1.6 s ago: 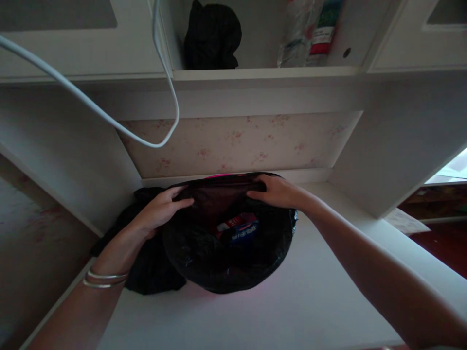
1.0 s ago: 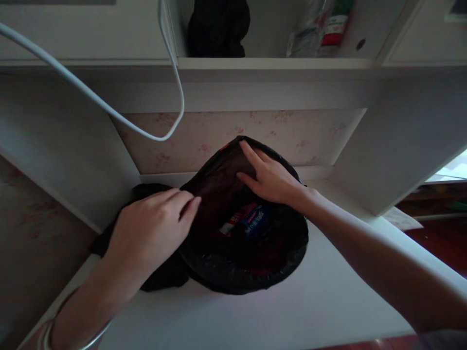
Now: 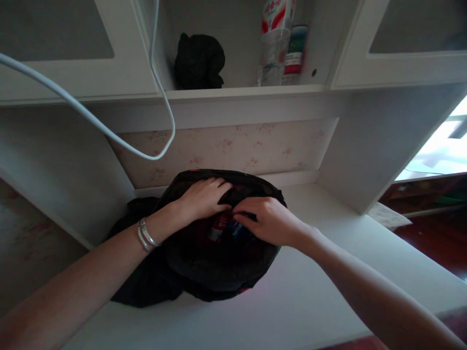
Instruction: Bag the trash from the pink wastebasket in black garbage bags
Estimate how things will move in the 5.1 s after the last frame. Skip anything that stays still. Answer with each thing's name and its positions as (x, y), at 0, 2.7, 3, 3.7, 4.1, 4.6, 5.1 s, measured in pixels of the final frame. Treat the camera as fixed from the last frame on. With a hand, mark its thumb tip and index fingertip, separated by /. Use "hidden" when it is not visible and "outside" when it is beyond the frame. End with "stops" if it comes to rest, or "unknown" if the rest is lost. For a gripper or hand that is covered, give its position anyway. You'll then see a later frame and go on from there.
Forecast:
black garbage bag with trash: (223, 238) hidden (228, 260) (227, 254) (227, 257) (226, 257) (231, 259)
pink plastic wastebasket: (223, 240) hidden (227, 257) (226, 254) (227, 253) (226, 251) (229, 248)

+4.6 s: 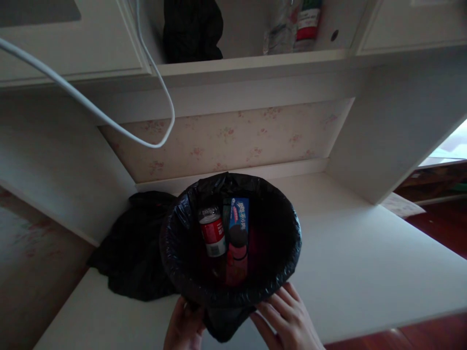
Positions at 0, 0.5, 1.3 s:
left hand: (200, 310)/(190, 295) (181, 331)/(177, 340) (194, 182)/(194, 189)
right hand: (258, 310)/(252, 306) (300, 250)/(293, 250) (230, 172)/(235, 173)

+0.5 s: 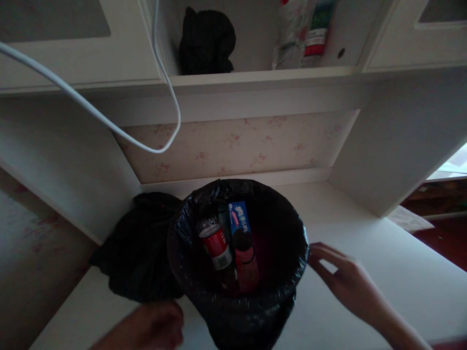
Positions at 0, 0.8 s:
left hand: (181, 335)/(177, 344) (199, 185)/(198, 192)
right hand: (303, 258)/(296, 258) (234, 177)/(239, 178)

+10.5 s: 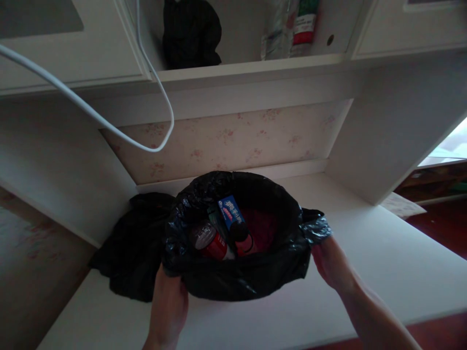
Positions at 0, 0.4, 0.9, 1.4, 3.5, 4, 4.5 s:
black garbage bag with trash: (239, 236) (231, 234) (221, 206) (242, 233) hidden (320, 189) (274, 249)
left hand: (179, 249)/(188, 238) (177, 220)/(177, 217) unknown
right hand: (305, 222)/(285, 219) (285, 199)/(272, 203) (253, 164)/(250, 154) (238, 212)/(232, 214) unknown

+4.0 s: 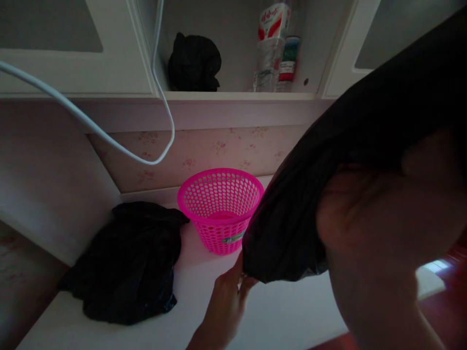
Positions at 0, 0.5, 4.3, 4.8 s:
black garbage bag with trash: (303, 199) (266, 253) (220, 274) (249, 278)
left hand: (255, 273)/(252, 248) (195, 300)/(200, 293) unknown

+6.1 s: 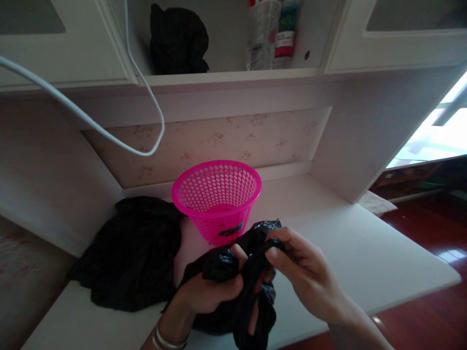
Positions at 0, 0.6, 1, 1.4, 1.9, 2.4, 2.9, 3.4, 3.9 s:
black garbage bag with trash: (233, 282) (232, 281) (235, 280) (230, 269) (227, 265) (227, 266) (226, 270) (228, 271) (232, 277)
right hand: (269, 250)/(265, 254) (251, 227)/(246, 236) (239, 230)/(241, 229) (260, 265)/(256, 266) (233, 270)/(240, 276) (247, 265)/(250, 265) (286, 254)/(286, 272) (288, 298)/(283, 251) (258, 267)/(268, 230)

